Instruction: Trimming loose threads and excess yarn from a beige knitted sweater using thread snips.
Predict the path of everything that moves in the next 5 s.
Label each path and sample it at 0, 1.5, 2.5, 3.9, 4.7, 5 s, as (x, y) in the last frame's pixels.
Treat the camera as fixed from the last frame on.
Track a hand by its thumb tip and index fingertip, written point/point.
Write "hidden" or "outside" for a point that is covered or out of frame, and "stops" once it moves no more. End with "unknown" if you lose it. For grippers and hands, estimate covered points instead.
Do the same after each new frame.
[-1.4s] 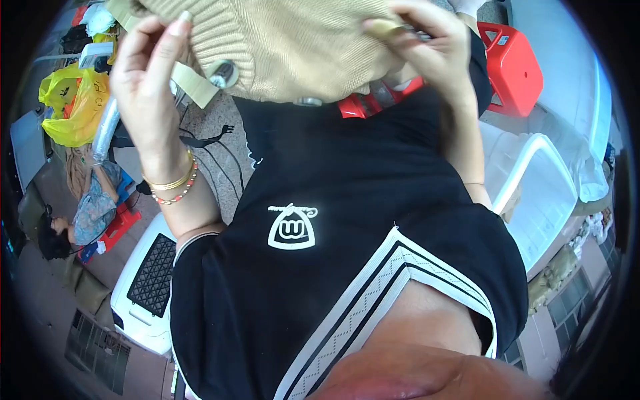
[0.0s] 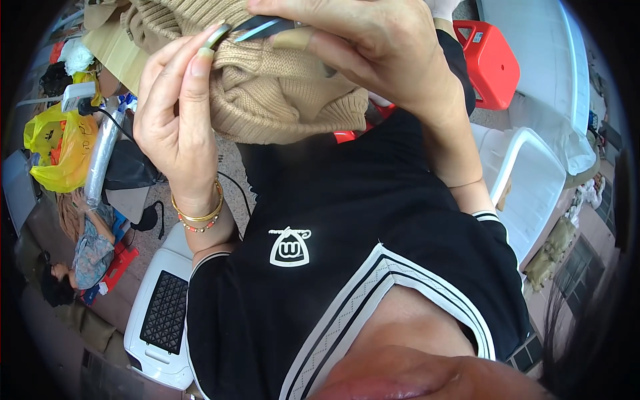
beige knitted sweater with buttons: (280, 80) (271, 81) (262, 65) (290, 53) (281, 48) (282, 47)
metal thread snips: (280, 26) (255, 29) (338, 19) outside outside outside
left hand: (204, 55)/(209, 31) (206, 65)/(194, 45) (112, 46)/(112, 39) (226, 17)/(225, 5) (219, 13)/(215, 1) (218, 11)/outside
right hand: (293, 25)/outside (276, 27)/(239, 4) (336, 45)/outside (334, 5)/outside outside outside

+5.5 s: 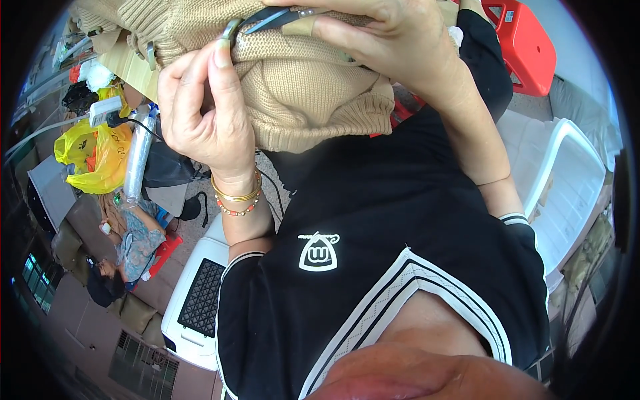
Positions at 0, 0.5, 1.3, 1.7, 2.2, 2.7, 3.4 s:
beige knitted sweater with buttons: (295, 78) (295, 78) (301, 46) (340, 78) (294, 48) (295, 75) (284, 72)
metal thread snips: (286, 14) (285, 17) (408, 62) (548, 80) outside (339, 43) (280, 28)
left hand: (224, 49)/(217, 38) (225, 50)/(218, 38) (204, 35)/(197, 32) (54, 154)/(61, 139) (157, 69)/(138, 61) (247, 71)/(230, 51) (217, 69)/(212, 58)
right hand: (302, 18)/outside (297, 19)/outside (390, 61)/(407, 22) (546, 78)/(543, 58) outside (327, 60)/(309, 17) (289, 37)/(265, 7)

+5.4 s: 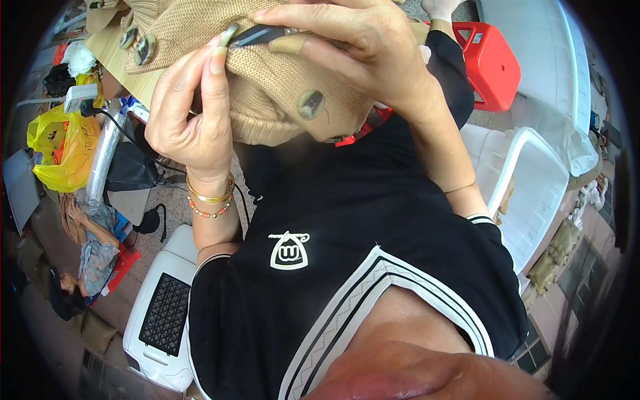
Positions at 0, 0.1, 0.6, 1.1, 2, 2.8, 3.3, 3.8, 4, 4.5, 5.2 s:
beige knitted sweater with buttons: (275, 75) (275, 76) (274, 64) (293, 73) (293, 100) (327, 109) (307, 104) (305, 106) (298, 105) (321, 44) (337, 43)
metal thread snips: (272, 34) (271, 34) (339, 21) (331, 43) (312, 72) (350, 87) (326, 78) (317, 83) (313, 86) (411, 75) (408, 67)
left hand: (220, 54)/(215, 41) (218, 55)/(212, 42) (142, 18)/(138, 12) (271, 93)/(270, 65) (247, 82)/(250, 65) (289, 88)/(295, 72) (266, 82)/(272, 66) (267, 85)/(270, 70) (261, 84)/(266, 69) (250, 91)/(254, 90) (237, 82)/(230, 83)
right hand: (290, 33)/(270, 9) (288, 32)/(268, 8) (332, 37)/outside (330, 57)/(326, 13) (325, 78)/(309, 50) (361, 85)/(354, 73) (343, 71)/(336, 64) (336, 79)/(321, 65) (329, 86)/(315, 73) (398, 85)/(397, 63) (411, 73)/(400, 62)

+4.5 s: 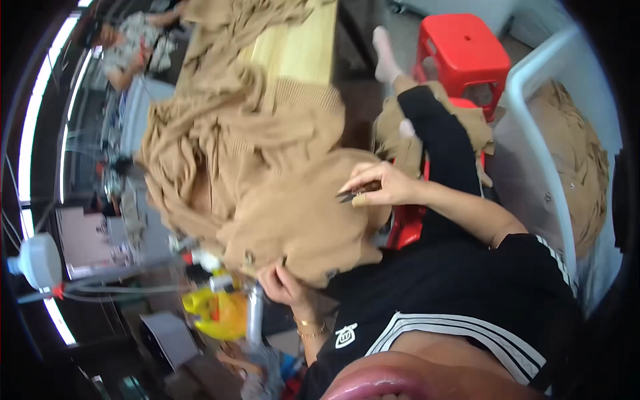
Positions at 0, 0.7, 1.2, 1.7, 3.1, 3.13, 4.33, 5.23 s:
beige knitted sweater with buttons: (300, 220) (309, 210) (310, 216) (308, 217) (310, 260) (310, 259) (297, 259) (302, 245)
metal thread snips: (360, 190) (387, 159) (395, 160) (391, 159) (303, 234) (303, 232) (281, 240) (275, 214)
left hand: (278, 266)/(281, 264) (267, 266)/(270, 265) (270, 262)/(272, 259) (274, 259)/(277, 256) (288, 263)/(277, 254) (286, 263)/(274, 252) (275, 253)/(262, 248) (271, 239)/(263, 237)
right hand: (356, 205)/(343, 194) (390, 164)/(382, 160) (400, 161)/(390, 159) (399, 161)/(392, 157) (303, 241)/(283, 226) (303, 239)/(282, 225) (283, 244)/(258, 235) (270, 226)/(262, 218)

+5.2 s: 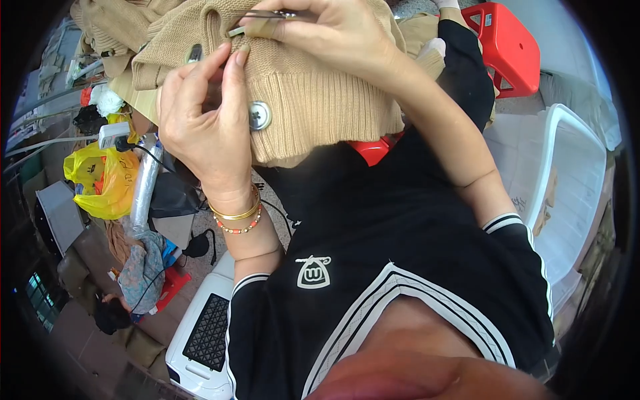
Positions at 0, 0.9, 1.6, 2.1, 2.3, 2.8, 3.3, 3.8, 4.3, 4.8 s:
beige knitted sweater with buttons: (295, 85) (294, 81) (289, 81) (290, 85) (291, 87) (290, 85) (302, 105) (291, 125) (281, 120) (272, 128)
metal thread snips: (280, 15) (293, 24) (281, 24) (274, 26) (275, 27) (280, 24) (291, 67) (302, 111) (288, 100) (273, 102)
left hand: (239, 58)/(228, 48) (230, 39)/(224, 38) (219, 38)/(212, 39) (217, 42)/(211, 38) (214, 44)/(209, 39) (220, 48)/(213, 43) (240, 128)/(222, 114) (244, 111)/(240, 94) (233, 109)/(234, 93) (253, 135)/(230, 123)
right hand: (258, 29)/(248, 14) (290, 39)/outside (290, 32)/(280, 8) (281, 32)/(278, 13) (282, 33)/(278, 12) (291, 29)/(283, 10) (282, 32)/(275, 10) (307, 121)/(283, 97) (300, 108)/(277, 82) (285, 111)/(259, 85)

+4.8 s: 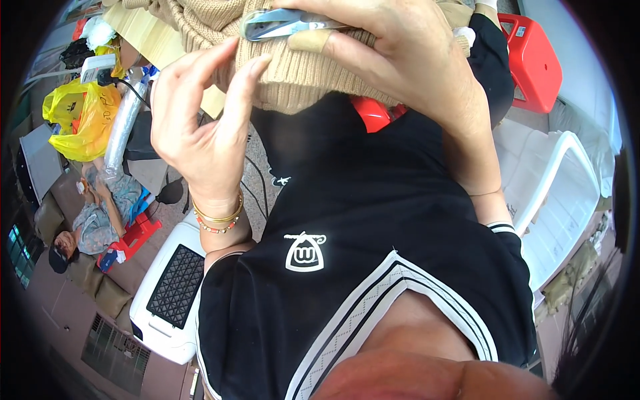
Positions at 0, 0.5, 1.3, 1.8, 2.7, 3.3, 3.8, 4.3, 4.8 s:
beige knitted sweater with buttons: (285, 58) (297, 58) (317, 60) (308, 49) (319, 37) (310, 29) (330, 35) outside outside
metal thread snips: (298, 23) (305, 13) (332, 13) (334, 54) (338, 2) outside outside outside (296, 10)
left hand: (256, 67)/(231, 46) (263, 62)/(248, 45) (269, 43)/(263, 35) (248, 19)/(233, 7) outside outside outside outside (253, 14)/(251, 9)
right hand: (311, 37)/(286, 1) (310, 28)/outside (324, 34)/outside (332, 51)/(315, 27) (351, 4)/outside outside outside (364, 2)/outside (343, 28)/outside

